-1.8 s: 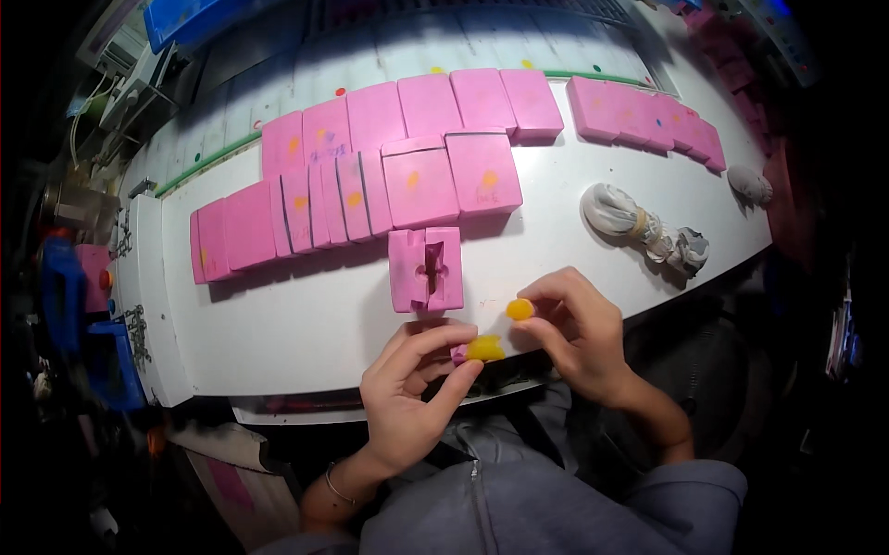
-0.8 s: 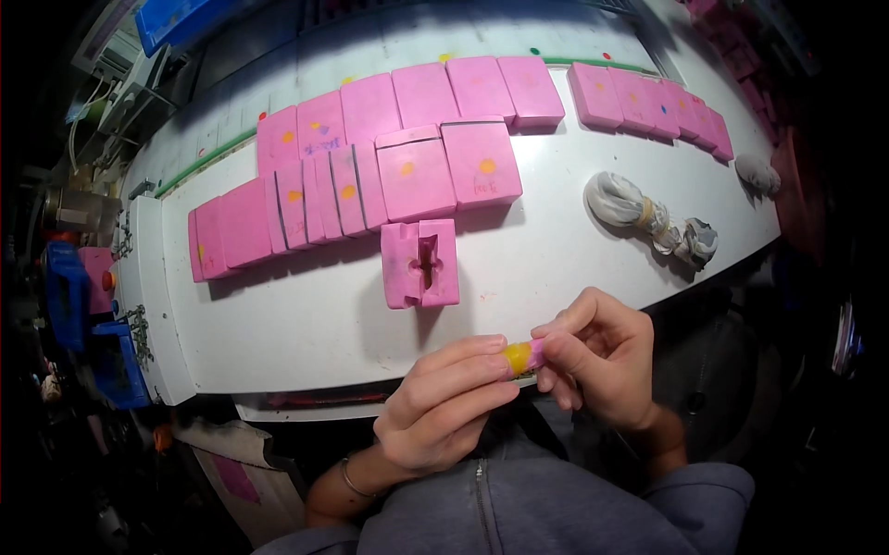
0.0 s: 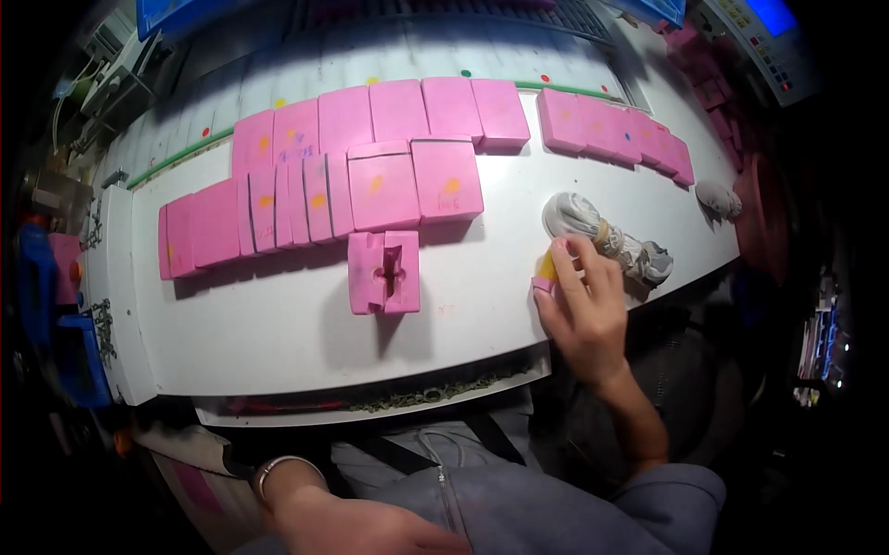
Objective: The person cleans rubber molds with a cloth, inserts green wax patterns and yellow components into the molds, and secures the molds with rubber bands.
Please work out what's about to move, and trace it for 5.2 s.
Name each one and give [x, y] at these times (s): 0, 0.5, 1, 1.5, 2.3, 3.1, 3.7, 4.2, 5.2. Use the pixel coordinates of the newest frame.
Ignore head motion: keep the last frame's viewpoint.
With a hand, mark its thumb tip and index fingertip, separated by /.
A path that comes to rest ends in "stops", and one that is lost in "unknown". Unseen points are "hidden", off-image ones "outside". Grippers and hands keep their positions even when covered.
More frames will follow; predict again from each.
pink rubber mold with slotted end: [383, 272] [383, 272] [383, 272] [383, 272] [383, 272] [383, 272] [383, 272] [383, 272] [429, 320]
long yellow and pink mold insert: [545, 276] [570, 226] [617, 209] [600, 216] [580, 218] [584, 217] [536, 261] hidden hidden
short yellow and pink mold insert: [554, 255] [582, 203] [638, 186] [612, 193] [586, 204] [593, 199] [545, 236] hidden hidden
left hand: outside outside outside outside outside outside outside outside/[414, 554] [438, 348]/[427, 287]
right hand: [549, 289]/[563, 245] [577, 235]/[582, 194] [616, 218]/[624, 176] [595, 228]/[627, 181] [575, 228]/[584, 178] [584, 229]/[595, 195] [536, 276]/[543, 234] [483, 261]/[470, 216] [430, 246]/[438, 244]

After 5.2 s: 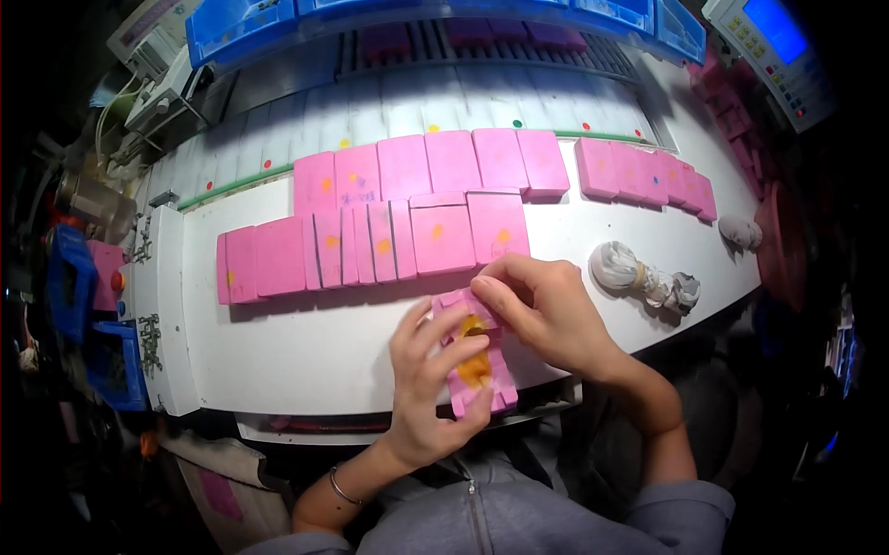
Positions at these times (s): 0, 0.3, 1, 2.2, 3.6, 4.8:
pink rubber mold with slotted end: [475, 355] [469, 345] [472, 341] [476, 349] [501, 361] [475, 337]
long yellow and pink mold insert: hidden [569, 295] [569, 295] [569, 295] [536, 281] [490, 347]
short yellow and pink mold insert: hidden [577, 277] [577, 277] [577, 277] [541, 259] hidden
tied white cloth bundle: [642, 277] [642, 277] [532, 345] [534, 310] [645, 271] [645, 271]
left hand: [481, 380]/[477, 327] [491, 387]/[465, 305] [494, 403]/[466, 281] [491, 388]/[460, 277] [479, 383]/[485, 312] [514, 354]/[456, 277]
right hand: [478, 289]/[484, 287] [593, 274]/[599, 215] [520, 377]/[482, 351] [517, 340]/[478, 312] [534, 300]/[550, 256] [493, 362]/[509, 287]

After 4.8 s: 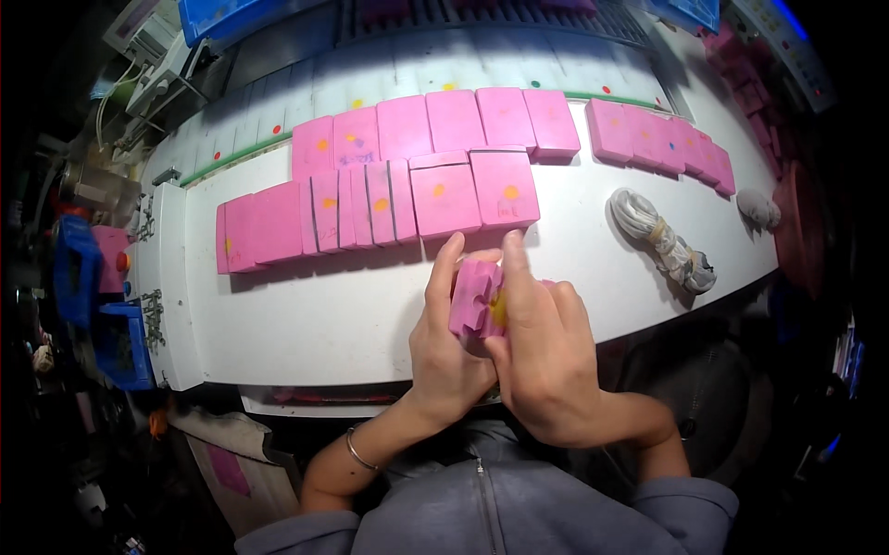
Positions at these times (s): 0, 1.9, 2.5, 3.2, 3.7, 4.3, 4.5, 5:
pink rubber mold with slotted end: [479, 298] [163, 123] [166, 108] hidden hidden hidden hidden hidden
pink rubber mold with round hole: [504, 187] [522, 194] [527, 233] [496, 304] [504, 305] [494, 304] [501, 308] [505, 307]
black rubber band: [499, 151] [499, 151] [542, 186] [500, 271] [521, 292] [539, 222] stops
left hand: [524, 321]/[462, 236] [193, 118]/[192, 129] [415, 208]/[402, 133] [531, 338]/[464, 227] [513, 341]/[484, 231] [497, 334]/[497, 254] [485, 338]/[504, 252] [487, 334]/[504, 252]
right hand: [503, 330]/[518, 247] [520, 246]/[520, 169] [523, 286]/[567, 186] [549, 291]/[554, 273] [557, 304]/[559, 297] [553, 280]/[563, 266] [484, 351]/[525, 318] [511, 350]/[525, 315]

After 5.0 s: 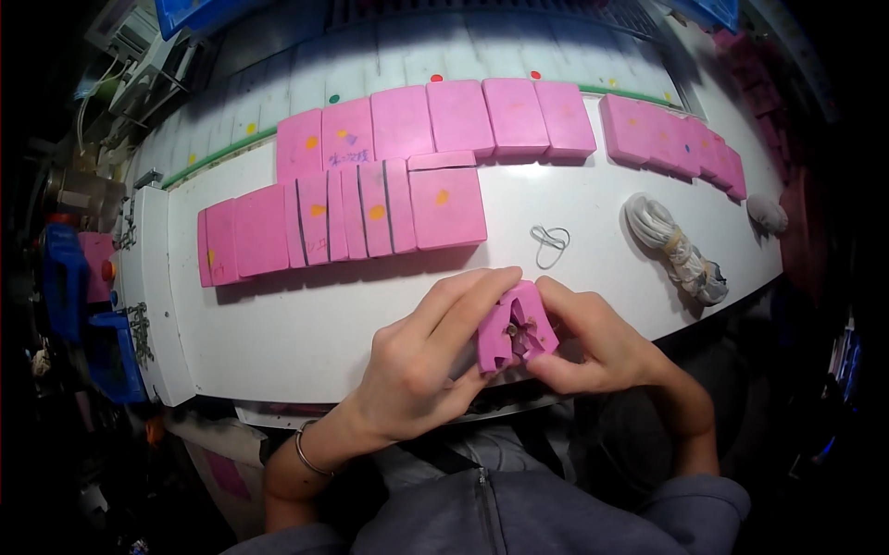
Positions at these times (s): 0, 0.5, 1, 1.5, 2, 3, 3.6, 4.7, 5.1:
pink rubber mold with round hole: [514, 329] [490, 313] [497, 315] [500, 309] [500, 309] [508, 313] stops
green wax pattern: hidden [520, 318] [513, 313] [541, 299] [531, 303] [513, 404] [529, 388] [498, 394] hidden
left hand: [492, 353]/[515, 270] [483, 349]/[458, 258] [494, 352]/[463, 283] [489, 344]/[457, 275] [492, 343]/[460, 273] [504, 417]/[490, 378] [498, 394]/[507, 369] [499, 397]/[499, 362] [408, 316]/[400, 289]
right hand: [518, 371]/[533, 332] [560, 335]/[548, 284] [543, 318]/[540, 277] [566, 316]/[555, 292] [551, 312]/[556, 294] [544, 393]/[552, 389] [541, 386]/[551, 364] [521, 406]/[515, 382] outside

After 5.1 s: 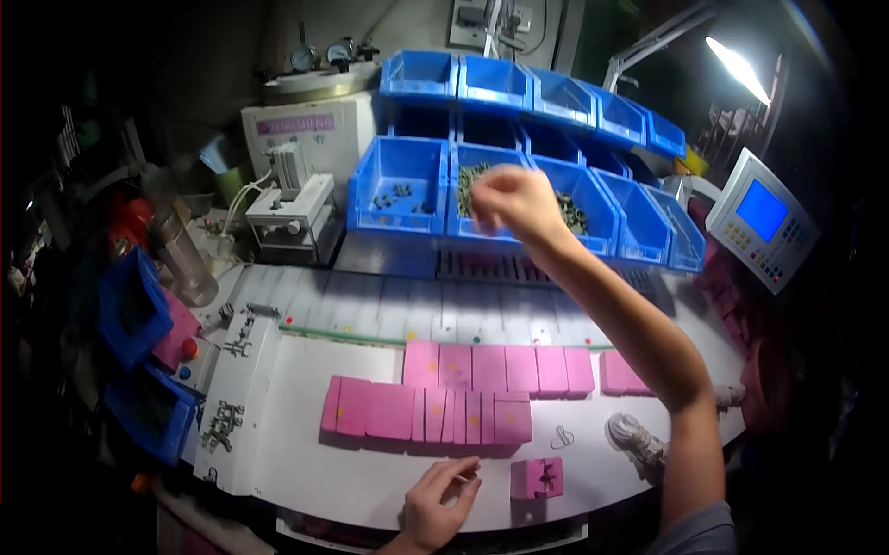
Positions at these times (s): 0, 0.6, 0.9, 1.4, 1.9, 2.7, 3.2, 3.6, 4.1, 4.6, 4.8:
tied white cloth bundle: [638, 444] [638, 444] [638, 444] [638, 444] [638, 444] [593, 463] [576, 461] [578, 463] [583, 466] [561, 476] [555, 504]
pink rubber mold with round hole: [538, 479] [542, 478] [544, 474] [542, 515] [560, 531] [534, 501] [535, 509] [546, 514] [533, 503] [541, 498] [536, 474]
left hand: [476, 478]/[476, 462] [547, 502]/[531, 442] [539, 484]/[516, 439] [520, 459]/[558, 477] [559, 486]/[576, 483] [517, 444]/[549, 466] [528, 450]/[539, 430] [536, 458]/[552, 451] [517, 446]/[543, 451] [521, 440]/[531, 428] [525, 446]/[512, 413]
right hand: [478, 196]/[472, 199] [576, 443]/[566, 433] [574, 507]/[574, 496] [576, 465]/[580, 446] [577, 464]/[546, 476] [593, 482]/[582, 455] [586, 485]/[566, 455] [579, 487]/[574, 437] [583, 487]/[573, 463] [567, 497]/[550, 471] [577, 515]/[558, 487]

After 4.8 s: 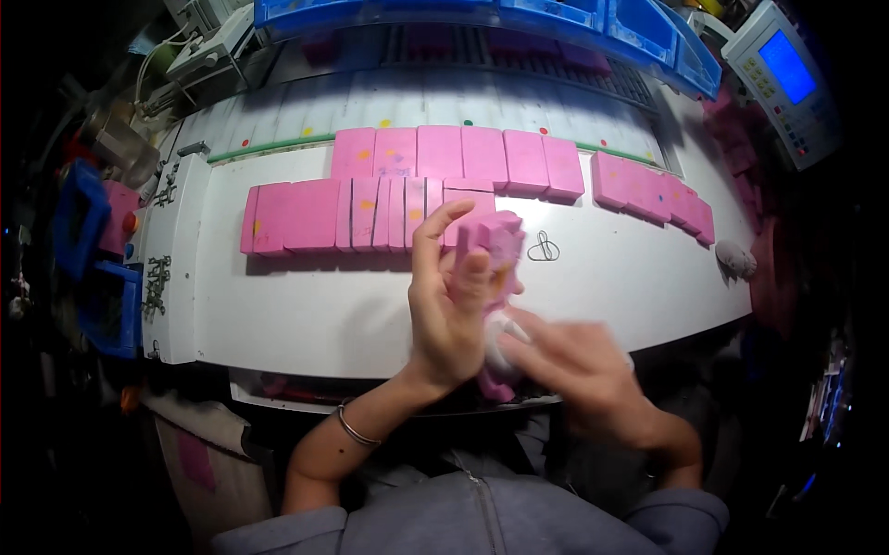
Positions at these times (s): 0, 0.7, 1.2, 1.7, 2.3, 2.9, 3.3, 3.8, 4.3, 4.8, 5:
tied white cloth bundle: [525, 347] [554, 338] [618, 284] stops
pink rubber mold with round hole: [490, 294] [496, 291] [533, 304] [537, 317] [505, 304] stops
black rubber band: [543, 247] [543, 247] [543, 247] [543, 247] [543, 247] [523, 266] [525, 278] [530, 284] [545, 321] [586, 300] [569, 299]
left hand: [474, 248]/[461, 204] [469, 245]/[477, 225] [492, 272]/[511, 266] [550, 354]/[529, 299] [512, 337]/[500, 281] [507, 307]/[497, 248] [500, 285]/[499, 275] [509, 292]/[513, 285] [501, 299]/[494, 285] [488, 322]/[470, 288] [478, 340]/[471, 277]
right hand: [558, 367]/[528, 319] [561, 374]/[529, 339] [587, 333]/[591, 277] [546, 348]/[557, 287] [544, 291]/[553, 256] [534, 282]/[535, 274] [555, 294]/[550, 284] [537, 296]/[541, 276] [576, 369]/[542, 341] [550, 321]/[562, 298] [539, 321]/[545, 277]

